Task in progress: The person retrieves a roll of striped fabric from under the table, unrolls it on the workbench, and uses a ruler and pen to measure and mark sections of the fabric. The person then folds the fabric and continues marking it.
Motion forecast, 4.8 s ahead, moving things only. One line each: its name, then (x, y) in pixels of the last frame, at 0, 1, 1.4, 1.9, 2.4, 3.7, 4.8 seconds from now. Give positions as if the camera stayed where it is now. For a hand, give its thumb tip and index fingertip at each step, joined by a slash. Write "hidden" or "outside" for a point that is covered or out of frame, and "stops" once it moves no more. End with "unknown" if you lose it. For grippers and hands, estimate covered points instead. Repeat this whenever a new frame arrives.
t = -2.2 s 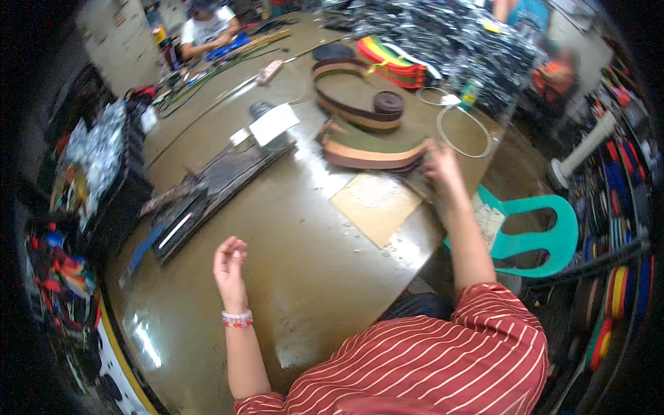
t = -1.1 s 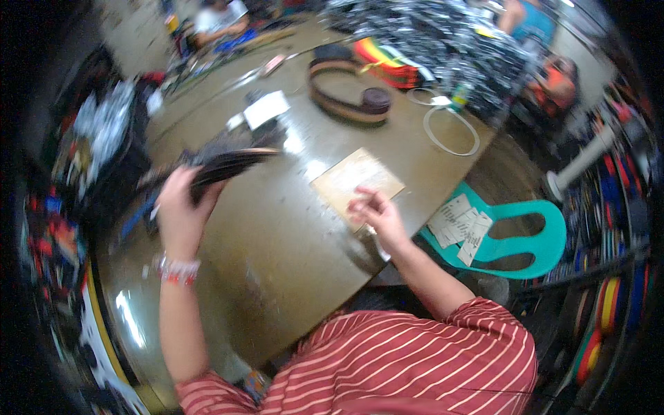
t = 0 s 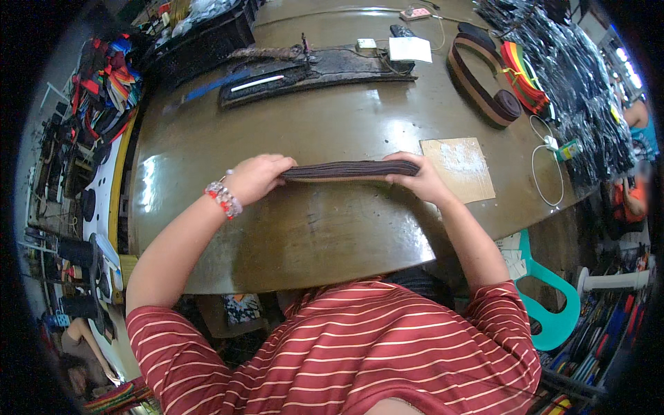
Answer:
stack of green, tan and brown striped fabric strips: (348, 170) (329, 201) (328, 197) (333, 217) (334, 201) (350, 211) (350, 192)
left hand: (284, 180)/(292, 166) (296, 210)/(294, 177) (279, 210)/(266, 193) (287, 217)/(262, 174) (290, 201)/(265, 176) (280, 245)/(288, 217) (304, 185)/(294, 163)
right hand: (387, 181)/(383, 160) (371, 216)/(360, 181) (390, 205)/(399, 186) (380, 220)/(396, 166) (377, 196)/(395, 172) (403, 255)/(406, 225) (428, 234)/(432, 208)

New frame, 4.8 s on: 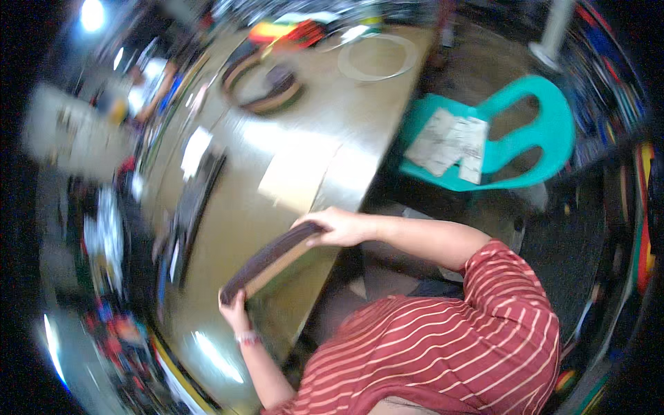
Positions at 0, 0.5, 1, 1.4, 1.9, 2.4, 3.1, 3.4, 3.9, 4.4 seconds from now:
stack of green, tan and brown striped fabric strips: (270, 261) (343, 33) (357, 59) stops
small roll of brown, tan and green striped fabric: (280, 81) (280, 81) (278, 112) (258, 288) (238, 299) (244, 295) (245, 292) (239, 296) (240, 294) (248, 292)
left hand: (240, 288)/(227, 282) (269, 65)/(254, 58) (288, 120)/(272, 95) (262, 310)/(252, 269) (261, 273)/(250, 241) (253, 358)/(237, 341) (222, 246)/(211, 234) (273, 298)/(275, 295) (223, 307)/(243, 312) (209, 279)/(212, 284)
right hand: (307, 243)/(292, 225) (390, 35)/(385, 34) (421, 49)/(434, 49) (320, 139)/(307, 110) (293, 236)/(294, 228) (322, 300)/(302, 287) (379, 253)/(368, 232) (351, 258)/(339, 239) (255, 325)/(231, 295) (264, 323)/(242, 300)

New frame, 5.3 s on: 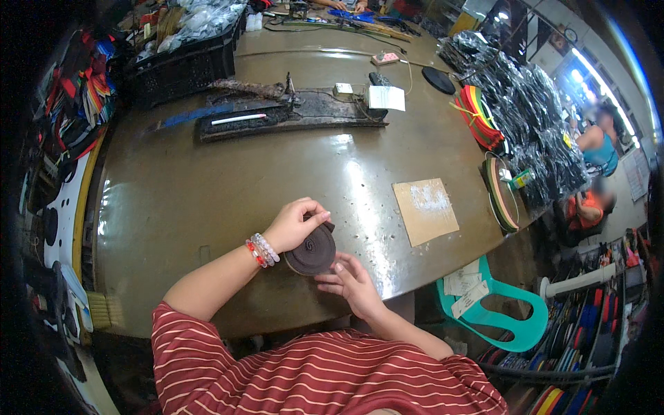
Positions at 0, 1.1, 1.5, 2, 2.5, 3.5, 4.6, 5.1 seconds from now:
small roll of brown, tan and green striped fabric: (310, 250) (338, 220) (335, 221) (336, 220) (334, 221) (329, 216) (478, 377) outside
left hand: (328, 215)/(325, 221) (347, 249)/(347, 243) (344, 249)/(345, 243) (344, 250)/(348, 242) (336, 248)/(342, 242) (321, 246)/(319, 199) (449, 281)/(473, 272) (442, 226)/(463, 229)
right hand: (335, 263)/(331, 252) (399, 80)/(399, 76) (390, 68)/(394, 69) (392, 78)/(396, 79) (377, 89)/(381, 89) (335, 224)/(342, 205) (467, 379)/(488, 382) outside

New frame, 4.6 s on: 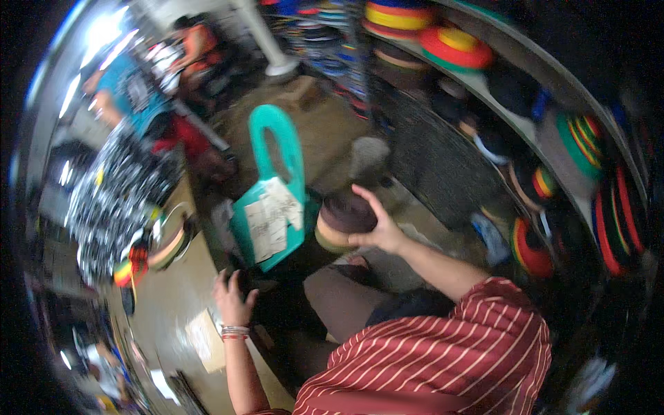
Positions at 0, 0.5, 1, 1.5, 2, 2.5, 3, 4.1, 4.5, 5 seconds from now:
small roll of brown, tan and green striped fabric: (345, 219) (466, 201) (468, 241) (437, 209) (525, 284) (564, 217) (554, 249) hidden hidden hidden
worn black square board: (441, 161) (441, 161) (441, 161) (441, 161) (441, 161) (441, 161) (441, 161) (438, 159) (425, 156) (406, 139)
left hand: (254, 294)/(236, 272) (223, 288)/(215, 269) (226, 291)/(218, 269) (223, 291)/(216, 271) (222, 280)/(215, 263) (216, 279)/(212, 265) (214, 284)/(211, 268) (216, 301)/(214, 285) (227, 310)/(226, 290) (224, 312)/(225, 294)
right hand: (347, 243)/(354, 187) (470, 202)/(476, 204) (462, 236)/(477, 244) (432, 208)/(447, 206) (516, 274)/(534, 292) (553, 214)/(577, 221) (540, 244)/(562, 253) (451, 169)/(458, 156) (444, 136)/(452, 130) (426, 103)/(427, 87)

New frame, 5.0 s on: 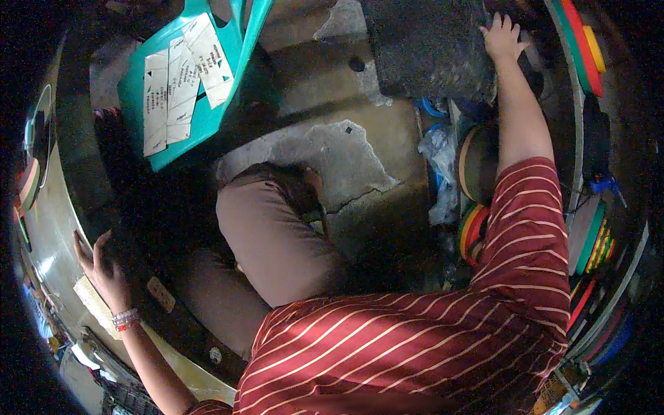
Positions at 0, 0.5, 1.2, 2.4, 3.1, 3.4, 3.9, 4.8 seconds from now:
small roll of brown, tan and green striped fabric: (524, 102) (524, 102) (524, 102) (524, 102) (521, 97) (463, 168) (423, 273) (372, 181)
worn black square board: (431, 41) (420, 18) stops
large olive-green roll with tan stripe: (477, 164) (477, 164) (474, 160) (456, 163) stops
large dark brown fabric roll: hidden hidden (491, 156) (478, 170) (483, 178) stops
left hand: (106, 260)/(101, 232) (101, 254)/(97, 232) (95, 253)/(91, 227) (99, 233)/(95, 216) (98, 221)/(90, 203) (88, 212)/(82, 199) (93, 199)/(88, 187) (360, 174)/(356, 167)
right hand: (486, 28)/(500, 19) (429, 86)/(457, 74) (475, 176)/(465, 171) (477, 179)/(473, 191) (501, 85)/(526, 90) (431, 157)/(466, 155) (412, 265)/(433, 254) (530, 117)/(538, 129)

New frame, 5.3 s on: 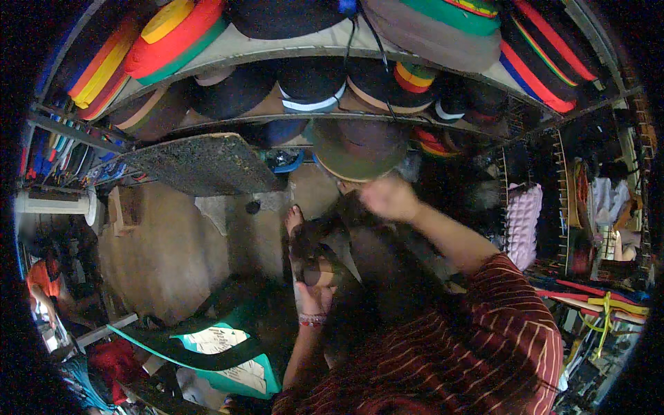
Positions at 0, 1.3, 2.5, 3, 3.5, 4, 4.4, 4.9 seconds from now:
small roll of brown, tan and green striped fabric: (320, 272) (335, 262) (362, 263) (363, 264) (360, 260) (354, 253) (354, 256) (345, 247)
large dark brown fabric roll: (367, 134) (367, 134) (346, 135) (322, 126) (361, 169) (479, 145) (395, 77) (397, 77)
small red, yellow and green striped roll: (414, 77) (364, 309) (373, 306) stops
left hand: (292, 281)/(313, 260) (346, 276)/(331, 259) (369, 276)/(359, 258) (368, 278)/(359, 259) (366, 272)/(358, 256) (361, 269)/(354, 251) (363, 269)/(355, 253) (349, 261)/(341, 250)
right hand: (370, 198)/(367, 190) (383, 309)/(354, 286) (366, 122)/(367, 135) (340, 110)/(352, 117) (395, 170)/(390, 170) (510, 171)/(492, 161) (432, 63)/(426, 74) (383, 319)/(362, 279)

